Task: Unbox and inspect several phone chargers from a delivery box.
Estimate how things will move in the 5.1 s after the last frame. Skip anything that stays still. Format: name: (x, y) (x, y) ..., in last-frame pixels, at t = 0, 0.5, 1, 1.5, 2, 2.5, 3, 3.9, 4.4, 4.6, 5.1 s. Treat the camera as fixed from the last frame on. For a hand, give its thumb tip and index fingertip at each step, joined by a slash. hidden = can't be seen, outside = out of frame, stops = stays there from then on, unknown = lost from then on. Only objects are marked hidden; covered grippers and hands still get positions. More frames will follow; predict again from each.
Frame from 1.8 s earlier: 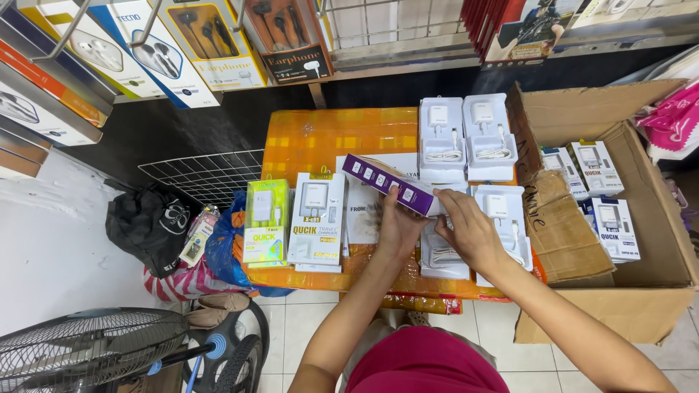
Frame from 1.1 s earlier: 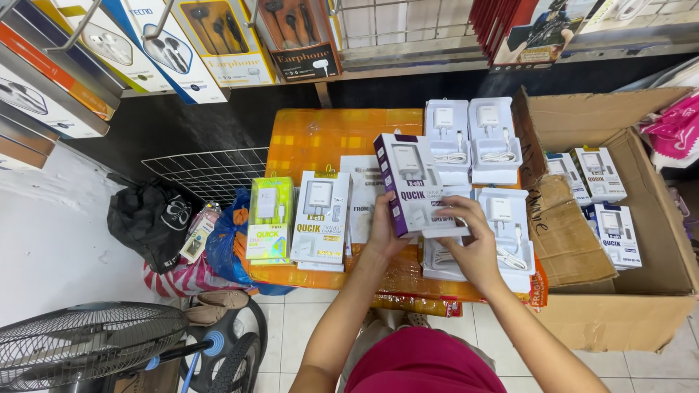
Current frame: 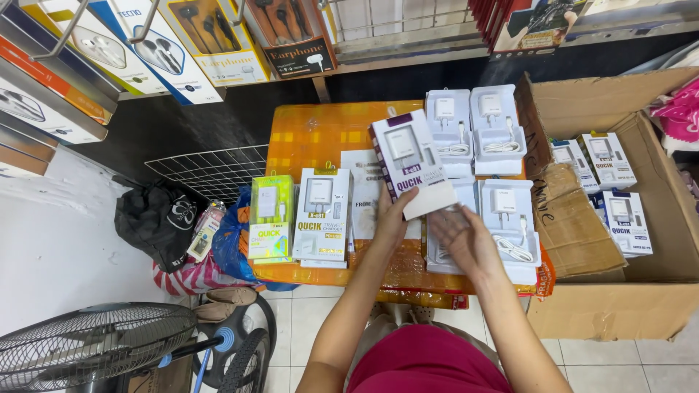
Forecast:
purple and white charger box: (412, 162) (411, 161) (399, 158) (397, 154) (395, 156) (388, 151) (420, 174) (442, 171) (422, 176) (408, 171) (398, 157)
white tray with charger and cable: hidden hidden (422, 206) (430, 214) (437, 229) (492, 239) (466, 178) (446, 229) (427, 227) (417, 222) (400, 148)
left hand: (418, 192)/(405, 172) (415, 186)/(404, 171) (398, 180)/(397, 168) (403, 179)/(400, 168) (395, 171)/(394, 159) (387, 162)/(350, 148) (440, 192)/(406, 164) (424, 221)/(412, 192) (403, 222)/(398, 199) (393, 215)/(381, 194) (380, 147)/(369, 135)
right hand: (463, 204)/(449, 199) (443, 216)/(432, 211) (447, 234)/(436, 227) (449, 231)/(456, 205) (464, 255)/(471, 226) (522, 278)/(524, 253) (494, 217)/(503, 193) (476, 217)/(483, 193) (453, 217)/(456, 197) (451, 215)/(457, 196) (437, 193)/(446, 173)

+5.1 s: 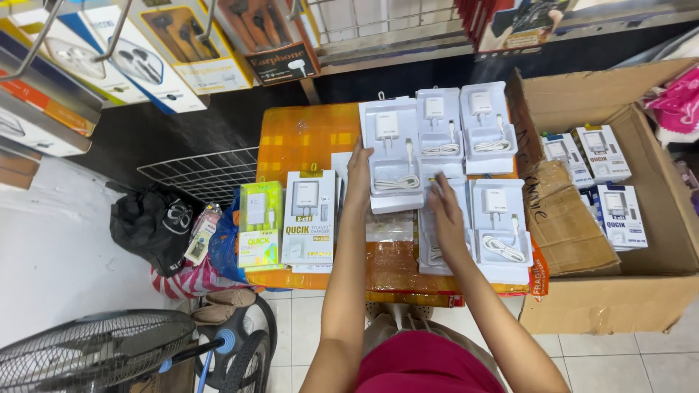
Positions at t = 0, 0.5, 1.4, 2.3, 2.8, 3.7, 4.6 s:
purple and white charger box: (391, 158) (381, 147) (388, 151) (388, 151) (388, 151) (388, 151) hidden
white tray with charger and cable: (393, 148) (380, 131) (389, 125) stops
gold and white charger box: (309, 216) (309, 216) (309, 216) (306, 217) (390, 205) (428, 217) (395, 181)
left hand: (373, 149)/(361, 136) (362, 135)/(360, 126) (358, 168)/(333, 139) (294, 269)/(283, 248) (377, 268)/(343, 224) (393, 214)/(424, 206) (380, 173)/(408, 165)
right hand: (432, 195)/(440, 173) (403, 154)/(405, 144) (364, 167)/(367, 140) (321, 179)/(322, 168) (410, 161)/(405, 148) (462, 175)/(464, 157) (437, 228)/(430, 196)

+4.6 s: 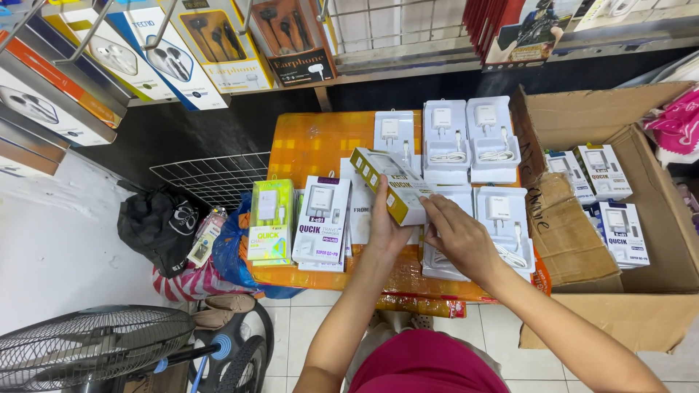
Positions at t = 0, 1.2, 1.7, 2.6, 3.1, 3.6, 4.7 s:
gold and white charger box: (393, 187) (410, 183) (429, 186) (387, 173) (382, 169) (384, 172) (365, 151)
left hand: (380, 177)/(407, 173) (387, 182)/(412, 178) (397, 194)/(412, 187) (402, 199)/(378, 179) (396, 196)/(375, 177) (395, 194)/(378, 176) (376, 177)/(326, 152)
right hand: (431, 232)/(426, 199) (443, 234)/(440, 205) (424, 231)/(433, 203) (433, 218)/(424, 217) (427, 221)/(414, 215) (423, 221)/(410, 216) (449, 257)/(449, 226)

